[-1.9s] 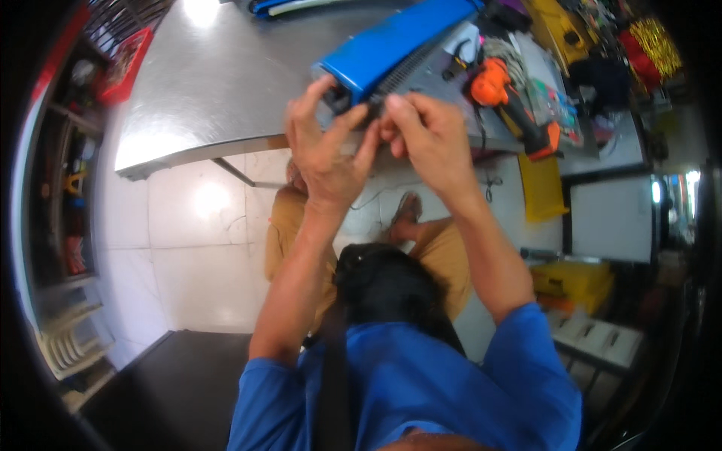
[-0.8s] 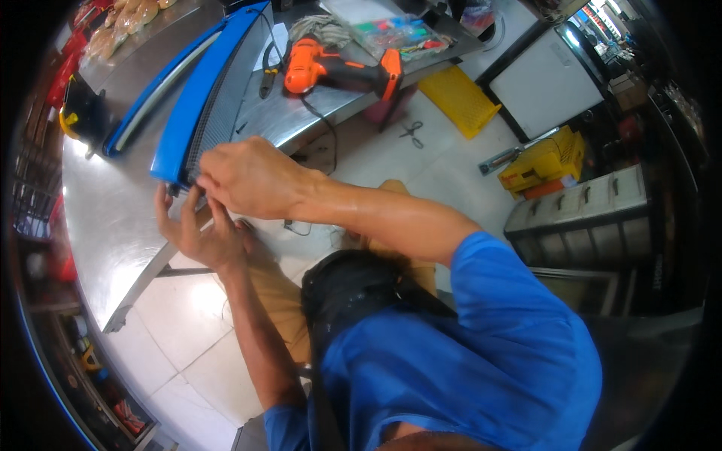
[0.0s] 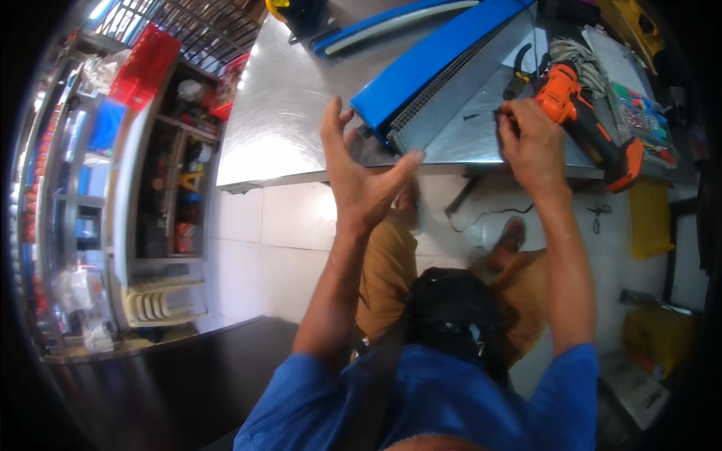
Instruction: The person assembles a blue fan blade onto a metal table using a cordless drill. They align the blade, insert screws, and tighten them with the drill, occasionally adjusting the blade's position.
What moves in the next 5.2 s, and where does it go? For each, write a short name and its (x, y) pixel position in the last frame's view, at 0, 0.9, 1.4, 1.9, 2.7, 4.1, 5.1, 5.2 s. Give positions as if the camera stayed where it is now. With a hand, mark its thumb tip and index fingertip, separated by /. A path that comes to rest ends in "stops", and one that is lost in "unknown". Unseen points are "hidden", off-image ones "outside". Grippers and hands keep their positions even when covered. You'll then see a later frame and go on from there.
long blue metal housing with grey ribbed sides: (446, 70) (451, 65) (468, 54) (384, 98) (471, 37) (303, 50) (337, 107) (339, 109)
left hand: (418, 154)/(336, 103) (405, 134)/(356, 79) (403, 134)/(359, 86) (386, 138)/(357, 87) (384, 122)/(348, 81) (182, 70)/(203, 85) (236, 176)/(233, 122) (235, 174)/(232, 120)
right hand: (503, 115)/(506, 109) (490, 114)/(497, 92) (398, 114)/(385, 72) (410, 113)/(384, 72) (405, 96)/(397, 30) (428, 25)/(417, 26) (455, 105)/(458, 56) (465, 119)/(468, 65)

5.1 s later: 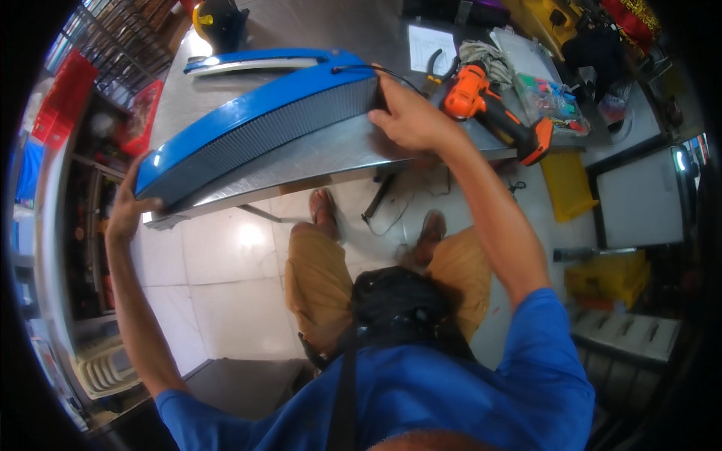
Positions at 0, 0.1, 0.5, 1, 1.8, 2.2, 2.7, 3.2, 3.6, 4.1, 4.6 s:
orange and black cordless drill: (472, 94) (472, 94) (472, 94) (466, 87) (466, 102) (468, 115) (494, 213) (439, 244) (446, 238) (433, 251) (424, 238)
left hand: (161, 210)/(152, 152) (160, 208)/(151, 150) (351, 308)/(349, 219) (467, 336)/(493, 291) (403, 75)/(409, 64) (384, 131)/(377, 117) (353, 146)/(360, 143) (357, 135)/(369, 140) (364, 137)/(377, 141) (371, 138)/(384, 140) (376, 143)/(388, 144)
right hand: (371, 113)/(373, 67) (381, 124)/(383, 74) (409, 136)/(406, 109) (496, 109)/(499, 76) (489, 130)/(489, 83) (486, 142)/(491, 97) (462, 224)/(475, 194) (414, 260)/(436, 206) (419, 255)/(439, 207) (415, 253)/(444, 233) (406, 242)/(428, 204)

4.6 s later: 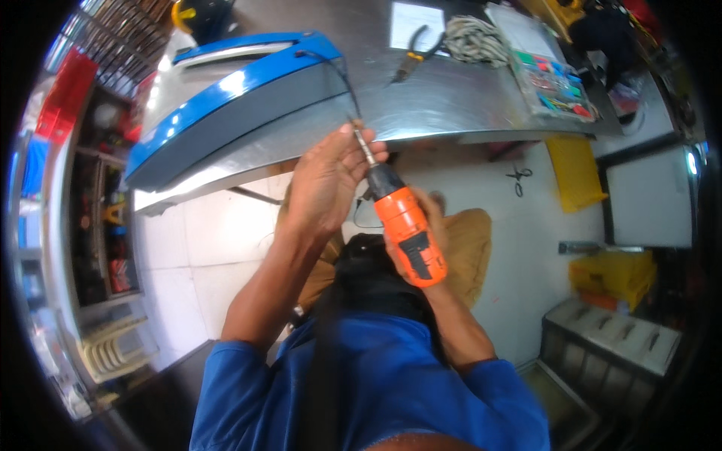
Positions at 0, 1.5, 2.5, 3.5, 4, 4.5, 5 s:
long blue metal housing with grey ribbed sides: (237, 104) (216, 118) stops
left hand: (346, 126)/(362, 126) (330, 104)/(333, 42) (346, 119)/(336, 48) (346, 121)/(336, 47) (343, 122)/(336, 46) (342, 121)/(335, 48) (338, 112)/(342, 51)
right hand: (385, 230)/(409, 190) (375, 219)/(405, 180) (373, 224)/(403, 187) (375, 222)/(399, 190) (377, 220)/(400, 189) (373, 219)/(398, 185) (371, 223)/(398, 184)

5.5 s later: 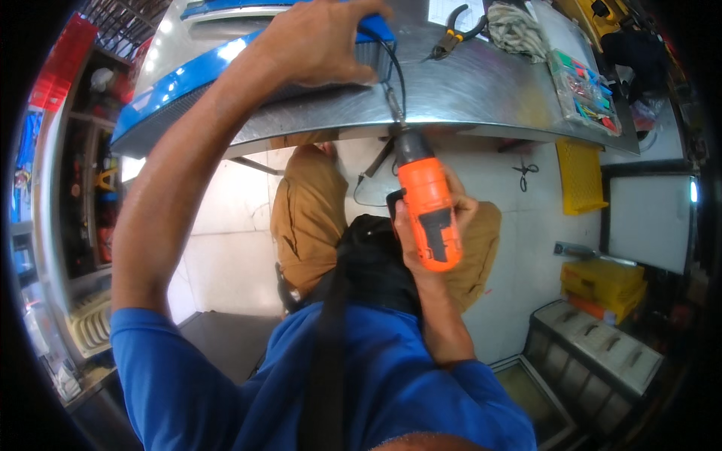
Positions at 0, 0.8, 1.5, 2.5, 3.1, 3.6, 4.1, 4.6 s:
orange and black cordless drill: (428, 202) (417, 204) (419, 204) (413, 202) stops
right hand: (392, 205)/(437, 199) (384, 205)/(423, 166) (387, 206)/(423, 165) (410, 194)/(400, 188) (385, 203)/(409, 164) (376, 206)/(404, 169) (377, 197)/(413, 156) (384, 197)/(411, 158)

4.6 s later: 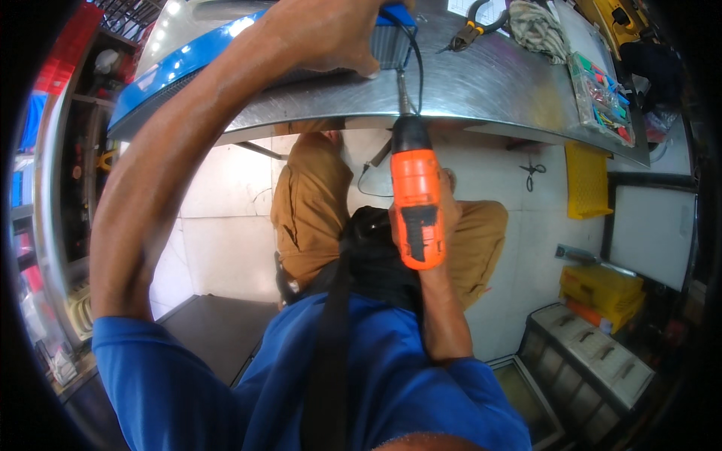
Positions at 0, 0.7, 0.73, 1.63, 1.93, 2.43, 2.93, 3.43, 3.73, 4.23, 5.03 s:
long blue metal housing with grey ribbed sides: (210, 51) (213, 45) (212, 46) (207, 47) (206, 47) (207, 47) (224, 47) (243, 48) (244, 47) (248, 42) (240, 44)
orange and black cordless drill: (416, 194) (415, 190) (415, 190) (414, 188) (419, 186) (416, 186) (442, 198) (466, 199) (457, 197) (457, 197) (455, 204)
left hand: (371, 60)/(389, 10) (374, 57)/(393, 9) (374, 57)/(393, 9) (374, 55)/(399, 9) (373, 54)/(398, 8) (377, 56)/(402, 7) (394, 64)/(419, 10) (401, 70)/(422, 30) (406, 67)/(429, 16) (407, 69)/(424, 20) (411, 67)/(430, 18)
right hand: (389, 192)/(420, 152) (384, 191)/(431, 145) (384, 191)/(431, 145) (392, 182)/(435, 140) (387, 184)/(433, 139) (393, 184)/(437, 136) (404, 192)/(469, 161) (431, 198)/(476, 158) (425, 197)/(429, 186) (429, 195)/(463, 161) (425, 200)/(470, 164)

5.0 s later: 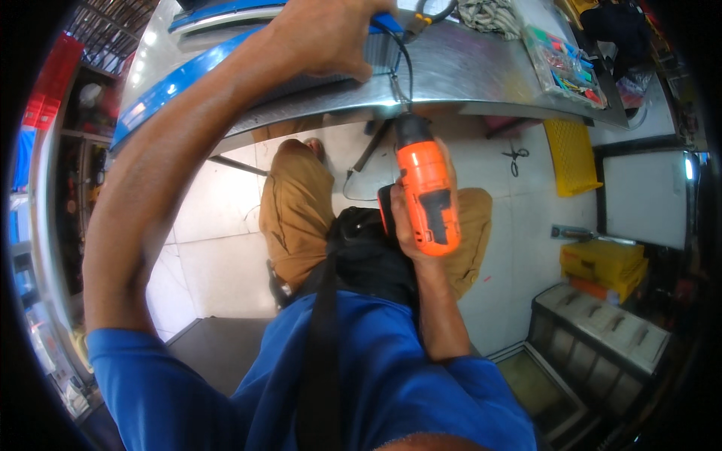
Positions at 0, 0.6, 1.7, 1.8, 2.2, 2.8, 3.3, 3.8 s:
long blue metal housing with grey ribbed sides: (209, 62) (226, 62) (270, 23) (272, 20) (287, 15) (265, 29) (322, 40) (322, 40)
orange and black cordless drill: (426, 186) (430, 187) (408, 180) (409, 179) (410, 214) (439, 251) (439, 246) (447, 240)
left hand: (363, 63)/(377, 17) (394, 71)/(413, 58) (378, 62)/(376, 66) (379, 63)/(375, 66) (388, 68)/(390, 66) (391, 60)/(425, 39) (395, 43)/(384, 29) outside
right hand: (397, 187)/(435, 145) (396, 191)/(437, 147) (388, 186)/(429, 138) (391, 185)/(435, 136) (393, 226)/(431, 163) (412, 258)/(444, 205) (414, 243)/(443, 199) (413, 247)/(449, 195)

